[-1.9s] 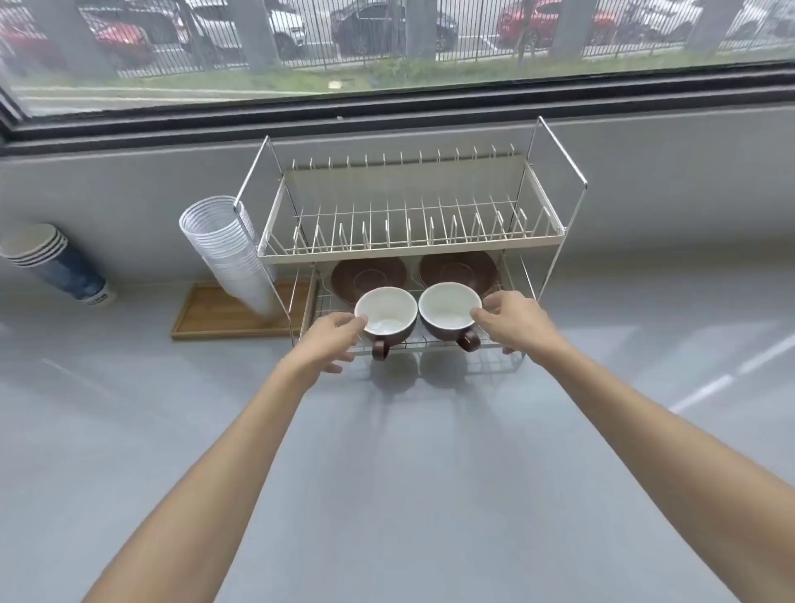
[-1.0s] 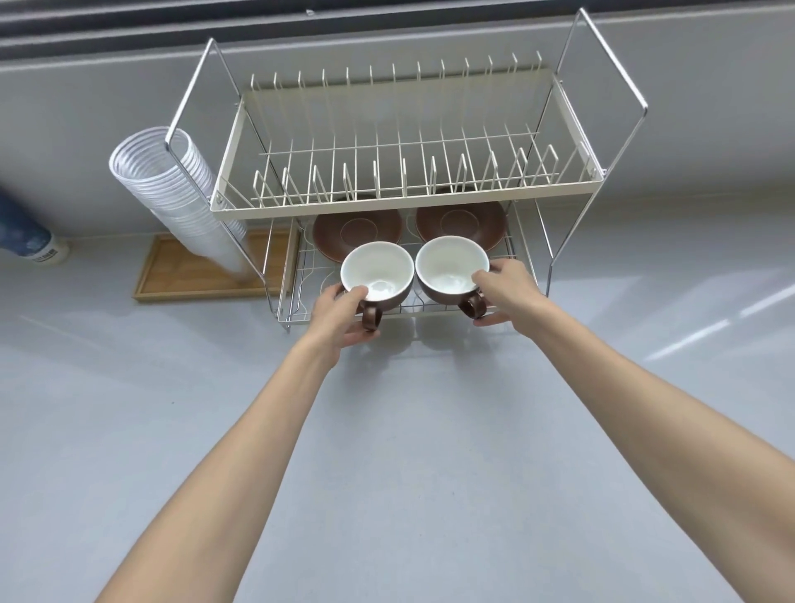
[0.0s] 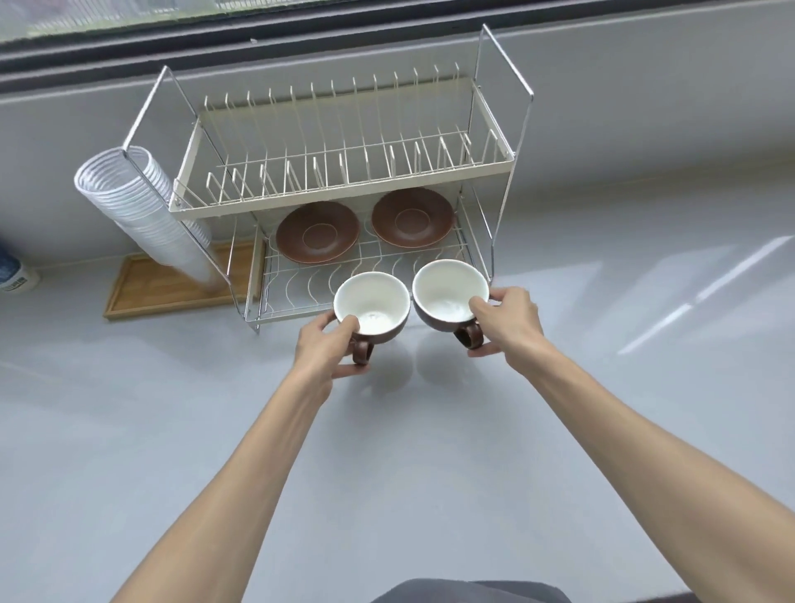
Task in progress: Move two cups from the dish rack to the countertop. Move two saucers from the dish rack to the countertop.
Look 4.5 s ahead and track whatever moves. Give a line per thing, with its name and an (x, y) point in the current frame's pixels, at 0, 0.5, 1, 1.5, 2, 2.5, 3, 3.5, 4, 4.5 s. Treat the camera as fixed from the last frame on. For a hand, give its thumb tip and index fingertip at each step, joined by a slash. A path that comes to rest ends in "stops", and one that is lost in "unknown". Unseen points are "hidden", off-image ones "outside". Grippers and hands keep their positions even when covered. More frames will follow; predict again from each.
brown cup with white interior: (371, 307) (493, 327) (566, 318) (579, 309) (590, 305) stops
brown cup with white interior: (450, 295) (573, 327) (663, 338) (667, 332) (672, 329) stops
left hand: (352, 330)/(354, 317) (468, 349)/(468, 328) (542, 335)/(539, 322) (555, 328)/(551, 311) (567, 325)/(556, 304) (568, 305)/(548, 301) (480, 310)/(470, 301) (377, 257)/(375, 254) (384, 234)/(371, 233) (383, 239)/(381, 241)
right hand: (477, 308)/(470, 303) (602, 352)/(589, 343) (694, 366)/(684, 356) (695, 359)/(686, 348) (700, 356)/(692, 343) (688, 340)/(719, 338) (576, 292)/(576, 277) (462, 247)/(463, 229) (433, 215)/(445, 219) (420, 201)/(435, 206)

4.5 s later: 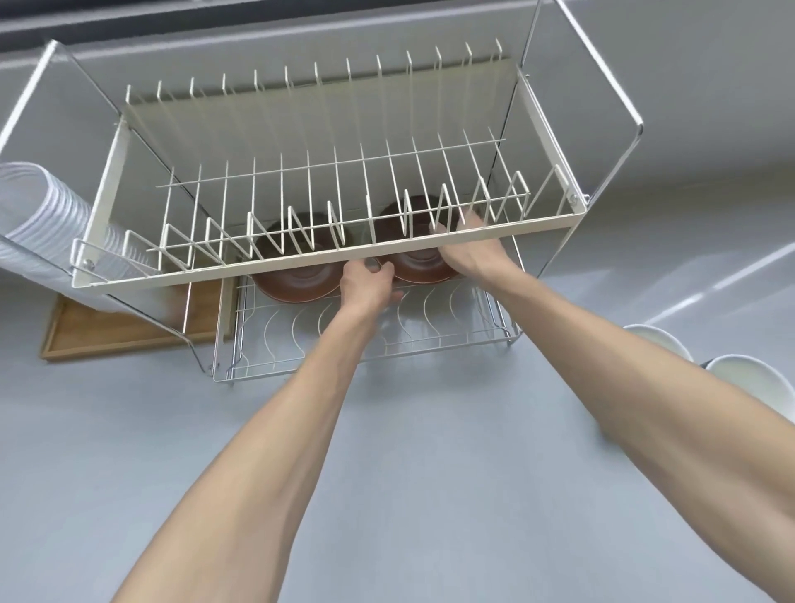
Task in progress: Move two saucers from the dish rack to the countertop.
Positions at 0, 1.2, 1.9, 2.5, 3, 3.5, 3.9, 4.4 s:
brown saucer: (420, 242) (441, 351) (530, 480) (699, 586) (778, 593) outside outside outside
left hand: (386, 269)/(383, 268) (385, 383)/(378, 332) (462, 481)/(467, 434) (626, 558)/(624, 514) (703, 555)/(688, 511) (711, 562)/(693, 518) (706, 566)/(687, 519) (701, 553)/(667, 499)
right hand: (434, 224)/(452, 225) (499, 336)/(482, 343) (598, 472)/(583, 455) (759, 583)/(739, 560) outside outside outside outside

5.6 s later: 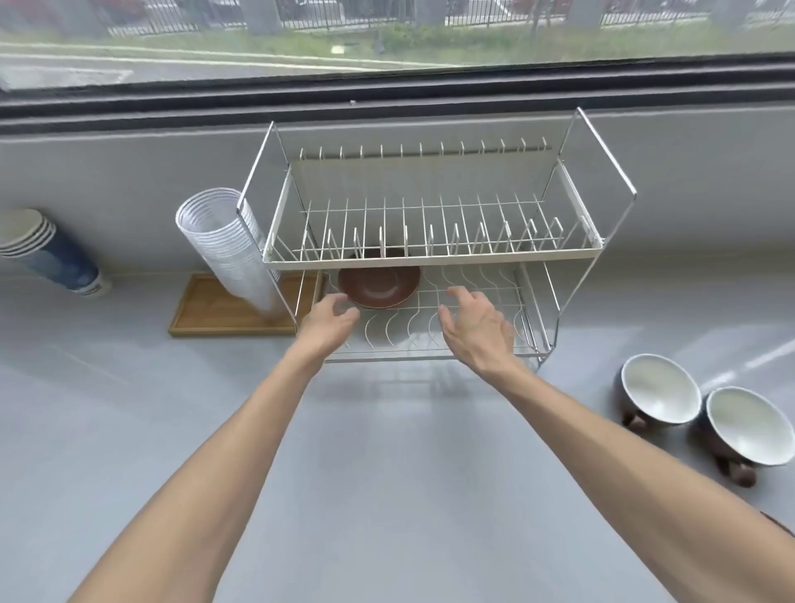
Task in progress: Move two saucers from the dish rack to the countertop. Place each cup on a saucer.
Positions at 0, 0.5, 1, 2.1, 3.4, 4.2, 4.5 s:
brown saucer: (379, 280) (379, 280) (380, 277) (425, 360) (600, 518) (604, 518) (609, 522)
left hand: (357, 312)/(347, 298) (349, 280)/(347, 278) (357, 276)/(346, 280) (374, 361)/(380, 342) (548, 486)/(541, 465) (557, 479)/(550, 465) (575, 465)/(569, 449)
right hand: (444, 303)/(448, 290) (414, 275)/(421, 267) (401, 268)/(414, 280) (474, 350)/(475, 342) (660, 529)/(656, 515) (669, 528)/(656, 517) (691, 513)/(674, 504)

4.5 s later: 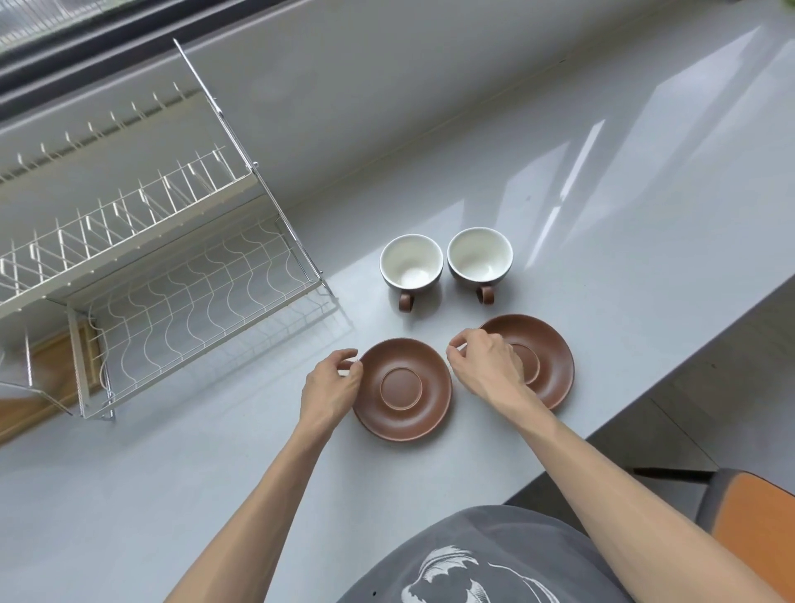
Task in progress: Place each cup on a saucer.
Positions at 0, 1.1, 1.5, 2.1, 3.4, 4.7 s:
brown cup with white interior: (479, 257) (479, 259) (482, 260) (494, 282) (524, 357) (527, 356)
left hand: (358, 363)/(360, 352) (470, 252)/(454, 232) (465, 259)/(456, 233) (464, 286)/(460, 267) (491, 357)/(492, 336) (389, 276)/(381, 263)
right hand: (455, 346)/(452, 345) (510, 248)/(506, 247) (519, 257)/(508, 260) (541, 278)/(526, 279) (567, 354)/(548, 351) (444, 262)/(455, 249)

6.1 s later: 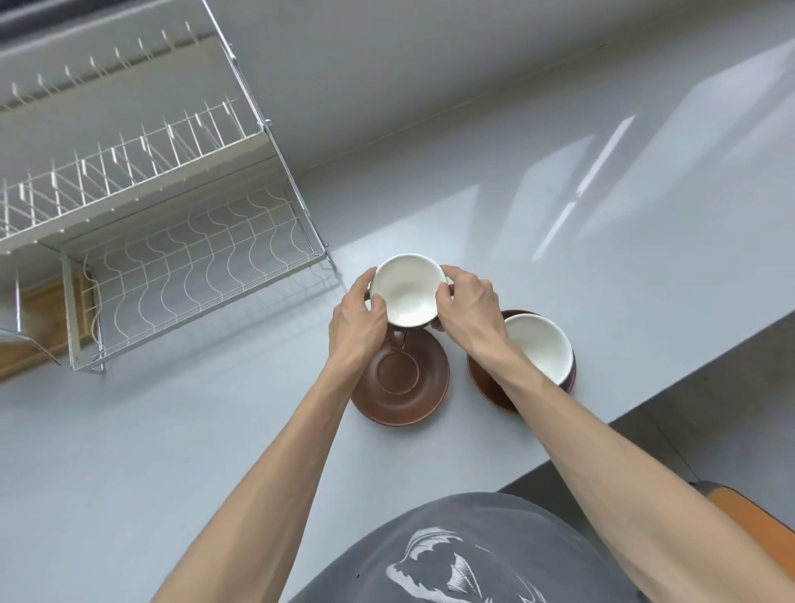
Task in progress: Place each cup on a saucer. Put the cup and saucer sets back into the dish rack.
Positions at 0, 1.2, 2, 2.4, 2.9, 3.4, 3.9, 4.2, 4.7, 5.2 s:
brown cup with white interior: (409, 292) (394, 365) (393, 364) (393, 364) (356, 353) (277, 327) (219, 255) (217, 231) (220, 214) (226, 204)
brown saucer: (400, 375) (400, 375) (396, 375) (397, 376) (363, 367) (290, 345) (235, 277) (231, 252) (233, 235) (237, 223)
left hand: (377, 297)/(381, 271) (359, 379)/(366, 347) (356, 361)/(357, 348) (359, 360)/(360, 352) (318, 354)/(322, 345) (231, 333)/(237, 324) (174, 260)/(181, 256) (176, 233)/(180, 230) (194, 227)/(180, 238) (199, 213)/(194, 213)
right hand: (447, 285)/(436, 288) (432, 352)/(421, 336) (426, 345)/(427, 333) (428, 344)/(420, 346) (387, 330)/(380, 327) (301, 298)/(299, 306) (236, 220)/(238, 235) (233, 193)/(235, 217) (246, 185)/(246, 208) (247, 173)/(258, 195)

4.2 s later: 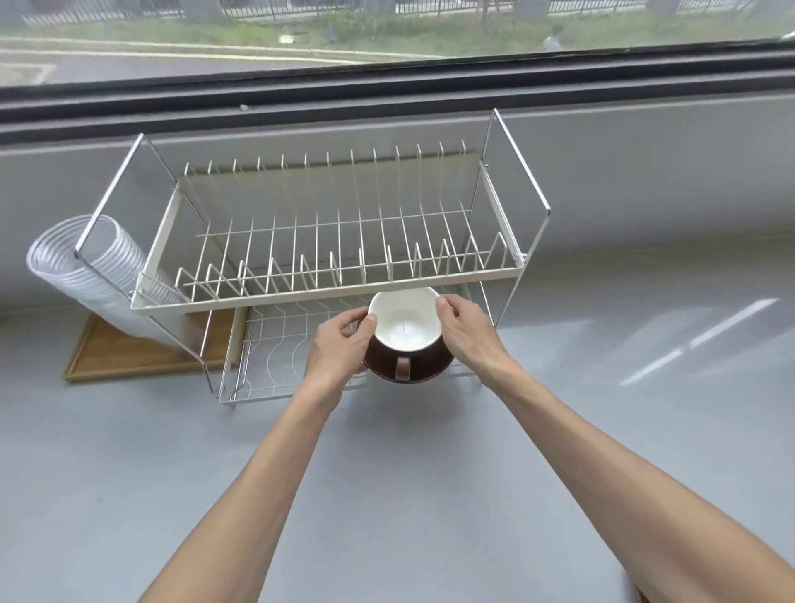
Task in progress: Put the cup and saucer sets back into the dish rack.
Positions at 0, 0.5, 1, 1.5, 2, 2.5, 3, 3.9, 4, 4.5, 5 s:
brown cup with white interior: (406, 321) (405, 300) (409, 289) stops
brown cup with white interior: outside outside outside outside outside outside outside (712, 589) (694, 578) (558, 527) (416, 477)
brown saucer: (708, 587) (708, 587) (708, 587) (708, 587) (708, 587) (708, 587) (708, 587) (689, 595) (672, 584) (548, 538) (414, 492)
brown saucer: (407, 343) (406, 320) (410, 308) stops
left hand: (372, 313)/(369, 307) (377, 303)/(366, 314) (385, 291)/(383, 292) (383, 302)/(376, 305) (420, 395)/(412, 362) (574, 493)/(560, 447) (717, 588)/(676, 532) (689, 567)/(665, 535) (665, 555)/(645, 525) (532, 514)/(520, 484) (386, 471)/(385, 443)
right hand: (442, 296)/(431, 316) (440, 282)/(430, 301) (440, 269)/(437, 288) (446, 280)/(434, 285) (463, 376)/(464, 357) (687, 502)/(696, 468) outside (761, 588)/(727, 559) (743, 575)/(709, 545) (600, 505)/(577, 482) (454, 449)/(443, 436)

